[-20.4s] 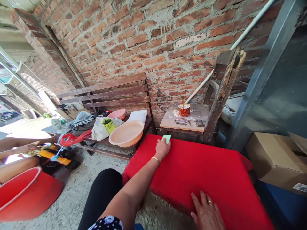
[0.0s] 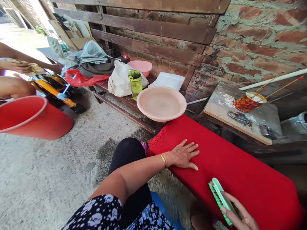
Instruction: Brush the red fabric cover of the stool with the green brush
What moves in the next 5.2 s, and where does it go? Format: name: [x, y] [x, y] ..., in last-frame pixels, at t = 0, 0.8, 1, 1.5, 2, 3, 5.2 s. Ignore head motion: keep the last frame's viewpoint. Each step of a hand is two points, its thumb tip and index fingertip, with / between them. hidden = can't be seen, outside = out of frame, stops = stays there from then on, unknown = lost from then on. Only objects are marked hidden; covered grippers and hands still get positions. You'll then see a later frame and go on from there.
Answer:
green scrub brush: [222, 200] [260, 202] [222, 175] [262, 207] [220, 184] [224, 197] [283, 212]
left hand: [197, 166]/[197, 147] [186, 144]/[184, 132] [186, 144]/[183, 132] [186, 144]/[184, 132] [185, 142]/[183, 132] stops
right hand: [224, 201]/[221, 191] [257, 207]/[254, 196] [225, 187]/[221, 175] [266, 218]/[254, 199] [232, 206]/[218, 186] [236, 221]/[223, 200] [300, 226]/[281, 208]

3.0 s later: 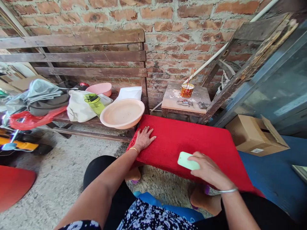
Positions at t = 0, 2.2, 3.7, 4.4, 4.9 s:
green scrub brush: [189, 161] [226, 151] hidden [199, 151] [226, 158]
right hand: [198, 172]/[190, 163] [234, 154]/[225, 149] unknown

